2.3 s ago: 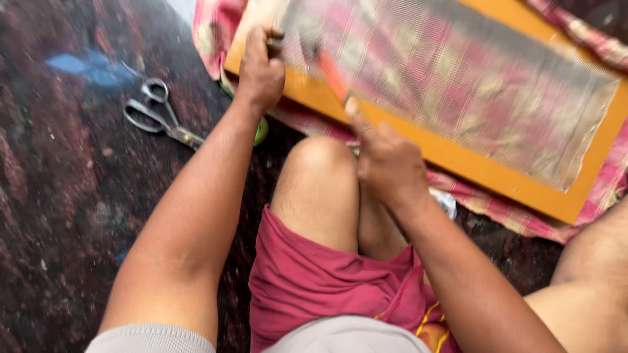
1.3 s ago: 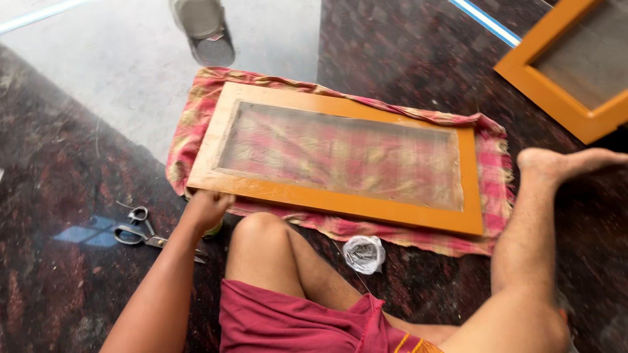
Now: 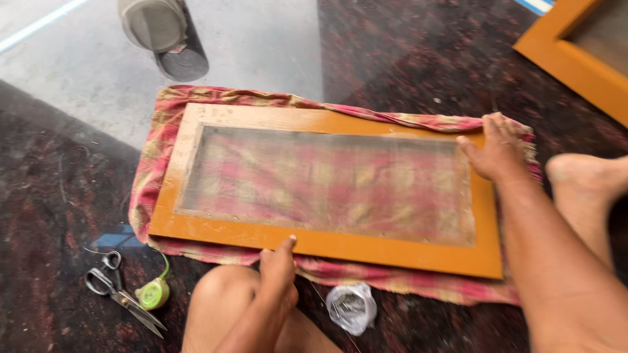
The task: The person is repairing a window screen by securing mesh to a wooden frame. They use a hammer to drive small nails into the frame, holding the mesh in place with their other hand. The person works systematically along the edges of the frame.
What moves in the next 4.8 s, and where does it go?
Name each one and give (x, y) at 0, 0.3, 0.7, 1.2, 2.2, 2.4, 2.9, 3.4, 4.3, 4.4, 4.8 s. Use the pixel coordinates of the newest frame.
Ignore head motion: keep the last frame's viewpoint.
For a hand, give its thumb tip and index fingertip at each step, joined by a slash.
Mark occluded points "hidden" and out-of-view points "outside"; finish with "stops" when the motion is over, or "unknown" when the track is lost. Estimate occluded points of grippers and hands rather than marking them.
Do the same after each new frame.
orange wooden frame with mesh screen: (326, 184) (341, 175) (361, 114) (265, 91) (240, 103) (246, 125) (272, 186) (296, 171) (325, 173) stops
pink and cream checked cloth: (332, 191) (348, 186) (376, 132) (265, 116) (232, 118) (238, 137) (266, 190) (298, 173) (320, 177) stops
left hand: (291, 237)/(290, 237) (295, 212)/(295, 208) (280, 96)/(282, 91) (299, 128)/(275, 111) (303, 111)/(300, 87) (298, 154)/(300, 128) (271, 238)/(267, 220) (155, 202)/(153, 208) (304, 232)/(298, 178) (305, 228)/(300, 180) (304, 215)/(301, 181)
right hand: (456, 138)/(486, 110) (466, 123)/(486, 115) (480, 144)/(492, 147) (312, 229)/(311, 231) (366, 216)/(363, 206) (371, 246)/(369, 234) (429, 244)/(441, 231) (435, 179)/(467, 157) (365, 220)/(374, 178) (365, 218)/(371, 181) (372, 223)/(372, 184)

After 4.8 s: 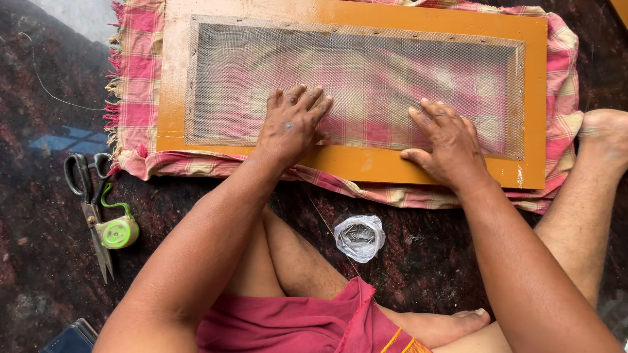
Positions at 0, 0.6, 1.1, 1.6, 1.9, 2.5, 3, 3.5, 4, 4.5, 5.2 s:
orange wooden frame with mesh screen: (355, 90) (355, 90) (355, 90) (355, 90) (355, 90) (355, 90) (381, 92) (377, 103) stops
pink and cream checked cloth: (345, 96) (345, 96) (345, 96) (345, 96) (345, 96) (345, 96) (367, 102) (360, 114) stops
left hand: (326, 136)/(328, 96) (333, 141)/(338, 99) (338, 139)/(352, 119) (341, 122)/(348, 105) (343, 142)/(347, 128) (211, 119)/(175, 101) (202, 135)/(194, 139) (255, 161)/(244, 150) (357, 229)/(352, 236) (351, 242)/(355, 236) (351, 234)/(357, 231)
right hand: (403, 155)/(412, 111) (409, 146)/(414, 111) (362, 140)/(371, 96) (366, 131)/(371, 99) (360, 153)/(365, 107) (355, 162)/(355, 145) (358, 165)/(369, 138) (304, 182)/(303, 157) (468, 243)/(464, 232) (589, 315)/(582, 309) (561, 277)/(562, 275)

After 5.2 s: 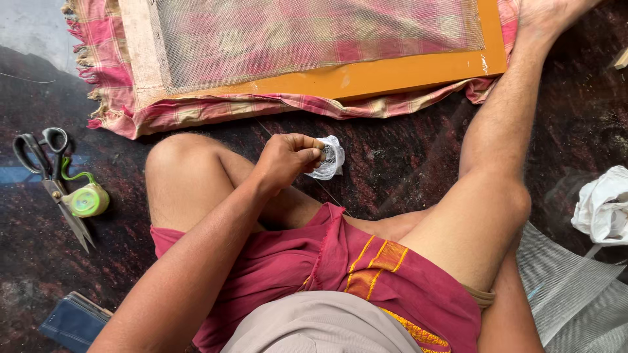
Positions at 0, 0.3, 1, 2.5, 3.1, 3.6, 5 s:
claw hammer with orange and black handle: hidden hidden hidden hidden (601, 196) (343, 161) hidden
small metal nail: hidden hidden hidden hidden (333, 143) (234, 100) (203, 71)
left hand: (317, 149)/(322, 148) (322, 162)/(322, 156) (334, 161)/(319, 162) (335, 140)/(333, 139) (333, 143)/(328, 138) (227, 99)/(231, 89) (205, 72)/(202, 70)
right hand: (510, 157)/(512, 156) (516, 142)/(519, 141) (518, 132)/(524, 131) (538, 66)/(555, 61) (568, 206)/(590, 200) (350, 181)/(355, 161) (229, 116)/(222, 75)

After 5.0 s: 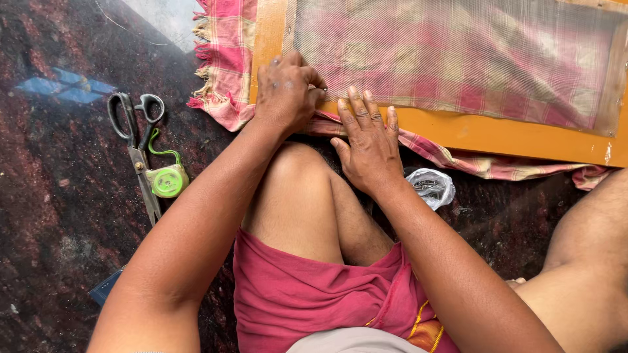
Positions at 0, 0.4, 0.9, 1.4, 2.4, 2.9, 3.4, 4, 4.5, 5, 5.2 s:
claw hammer with orange and black handle: hidden hidden hidden (396, 202) (419, 188) (366, 124) (358, 126) (377, 106) (375, 117) (358, 121) (356, 122)
right hand: (333, 143)/(342, 100) (337, 147)/(341, 103) (345, 140)/(340, 103) (396, 181)/(407, 171) (431, 233)/(417, 235) (376, 184)/(386, 143) (370, 182)/(379, 140) (382, 177)/(396, 134) (383, 181)/(395, 140) (370, 181)/(377, 140) (369, 183)/(376, 143)

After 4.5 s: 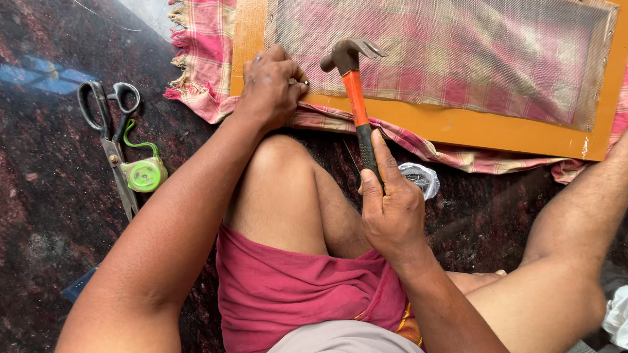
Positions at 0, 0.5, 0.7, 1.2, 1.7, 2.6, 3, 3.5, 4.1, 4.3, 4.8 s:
claw hammer with orange and black handle: (358, 108) (342, 113) (340, 113) (352, 112) (367, 93) (340, 121) (344, 119) (339, 116) (336, 104) (343, 84) (329, 121)
small metal nail: (305, 83) (305, 88) (306, 89) (306, 90) (303, 89) (306, 92) (307, 90) (309, 97) hidden hidden hidden
left hand: (306, 86)/(303, 84) (304, 89)/(302, 87) (304, 91)/(301, 87) (303, 93)/(302, 90) (304, 95)/(302, 88) (303, 94)/(303, 89) (303, 95)/(299, 79) (267, 76)/(273, 67) stops
right hand: (366, 173)/(378, 132) (353, 173)/(360, 131) (353, 176)/(360, 135) (357, 177)/(366, 136) (374, 163)/(385, 119) (354, 177)/(361, 136) (358, 175)/(363, 136) (359, 173)/(363, 130) (369, 151)/(365, 112) (372, 150)/(368, 110) (359, 169)/(352, 130)

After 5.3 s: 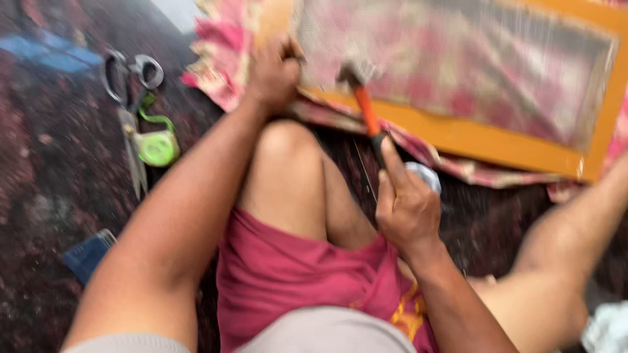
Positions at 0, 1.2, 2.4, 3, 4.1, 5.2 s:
claw hammer with orange and black handle: (369, 118) (504, 203) (476, 215) (380, 222) (381, 216) (381, 216)
small metal nail: hidden hidden (418, 188) (366, 93) (372, 90) (364, 93)
left hand: (294, 59)/(298, 52) (412, 203)/(414, 198) (410, 187)/(410, 184) (369, 90)/(367, 83) (375, 83)/(372, 82) (365, 96)/(359, 91)
right hand: (385, 171)/(387, 136) (497, 246)/(509, 220) (492, 260)/(486, 230) (401, 247)/(401, 239) (393, 114)/(397, 87) (394, 118)/(397, 91)

